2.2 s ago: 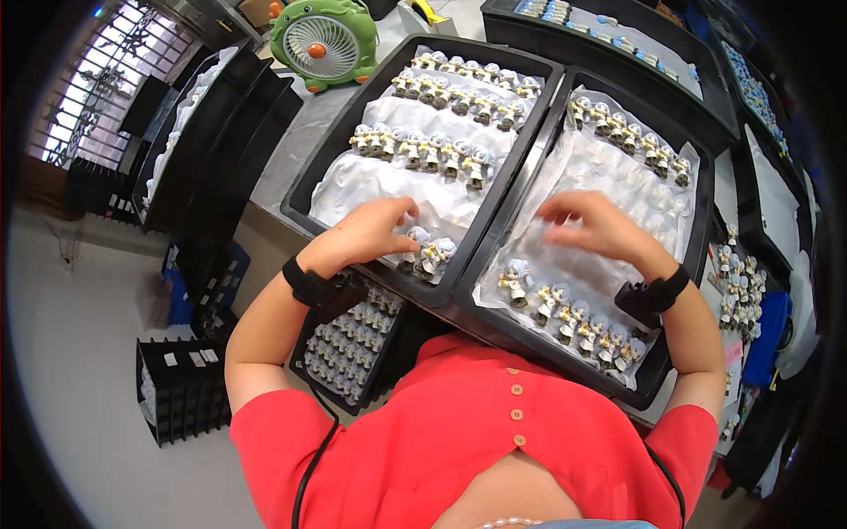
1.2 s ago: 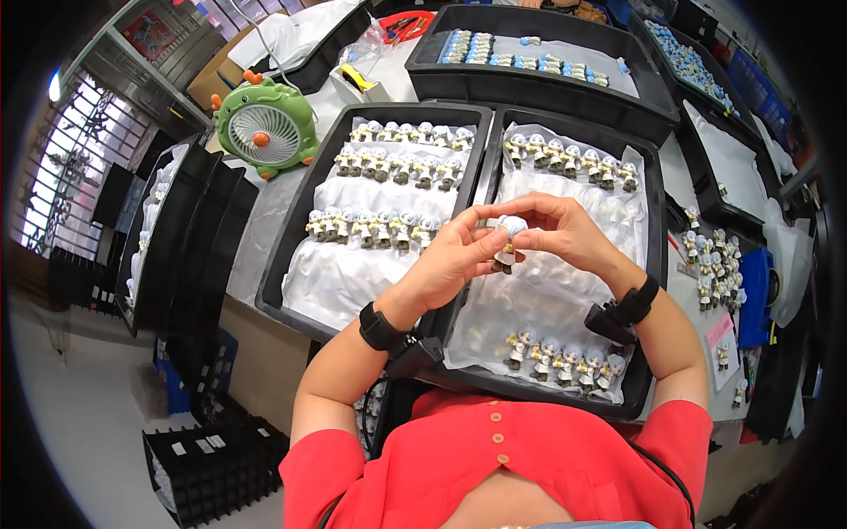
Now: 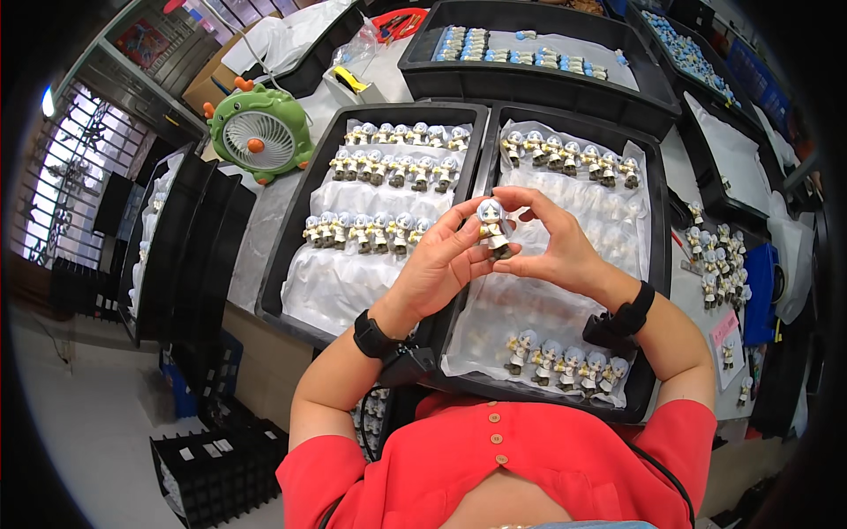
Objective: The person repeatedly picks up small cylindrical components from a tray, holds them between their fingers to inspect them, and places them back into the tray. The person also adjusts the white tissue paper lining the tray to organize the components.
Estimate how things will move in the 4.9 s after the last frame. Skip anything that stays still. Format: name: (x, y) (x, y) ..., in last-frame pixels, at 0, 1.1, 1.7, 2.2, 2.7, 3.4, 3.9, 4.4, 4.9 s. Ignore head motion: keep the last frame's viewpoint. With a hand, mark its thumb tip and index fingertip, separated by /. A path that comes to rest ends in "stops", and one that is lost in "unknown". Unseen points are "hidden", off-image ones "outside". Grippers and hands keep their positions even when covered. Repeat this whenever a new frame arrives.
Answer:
left hand: (472, 217)/(491, 201) (479, 221)/(500, 207) (475, 219)/(492, 205) (472, 217)/(497, 202) (471, 216)/(499, 200) (486, 235)/(489, 192) (496, 245)/(491, 202) (497, 248)/(478, 207) (499, 251)/(487, 207)
right hand: (503, 267)/(499, 191) (494, 271)/(505, 173) (497, 266)/(500, 200) (498, 263)/(501, 201) (500, 259)/(499, 196) (505, 249)/(503, 201) (502, 249)/(490, 203) (505, 231)/(488, 209) (509, 229)/(489, 208)

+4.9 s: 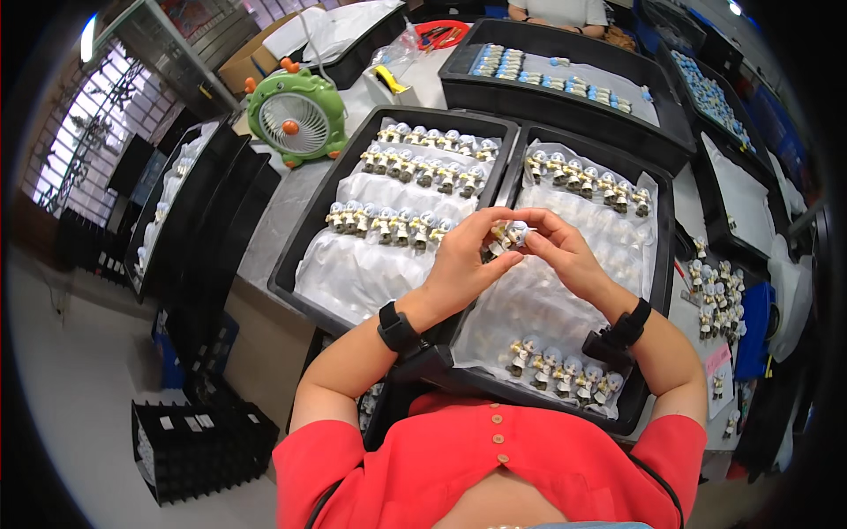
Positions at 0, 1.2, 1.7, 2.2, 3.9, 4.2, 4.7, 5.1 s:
white-haired figurine in white and gold outfit: (510, 237) (365, 302) stops
white-haired figurine in white and gold outfit: (521, 356) (521, 355) (522, 296) (531, 249) (520, 235) (521, 231) stops
left hand: (515, 256)/(509, 213) (370, 311)/(364, 285) (500, 303)/(512, 258) (544, 277)/(537, 218) (521, 239)/(523, 205) (504, 219)/(522, 200) stops
right hand: (527, 236)/(510, 215) (532, 362)/(516, 331) (527, 302)/(503, 262) (543, 256)/(528, 216) (515, 269)/(521, 207) (518, 264)/(525, 202) (516, 265)/(523, 204) (525, 261)/(531, 203)

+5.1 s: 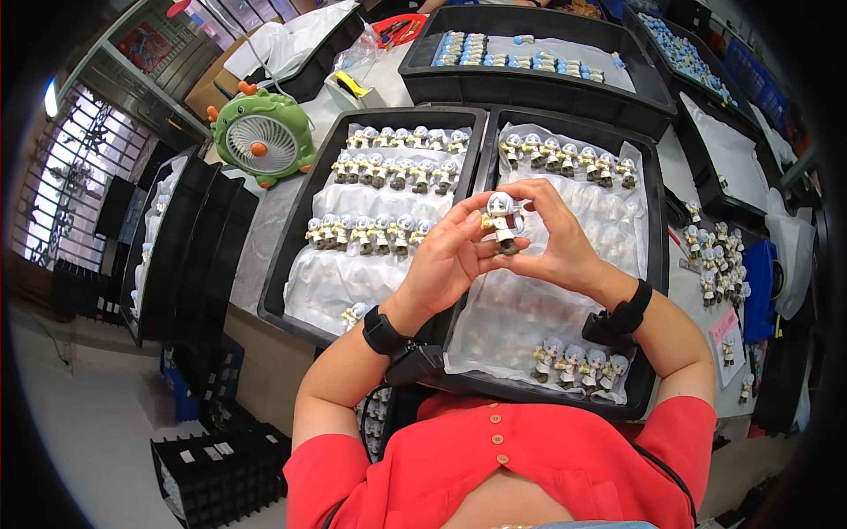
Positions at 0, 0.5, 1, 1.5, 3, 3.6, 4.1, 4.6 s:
white-haired figurine in white and gold outfit: (503, 222) (501, 234) (493, 238) (498, 230) (496, 214) (494, 205) (517, 214) (520, 226)
left hand: (475, 212)/(494, 195) (497, 227)/(504, 213) (498, 234)/(508, 210) (484, 219)/(515, 204) (480, 213)/(501, 186) (480, 207)/(488, 174) (518, 246)/(504, 193) (532, 249)/(519, 197)
right hand: (509, 255)/(506, 193) (501, 262)/(495, 200) (497, 268)/(491, 208) (498, 262)/(499, 199) (502, 251)/(509, 184) (515, 228)/(509, 181) (531, 197)/(511, 211) (529, 209)/(505, 215)

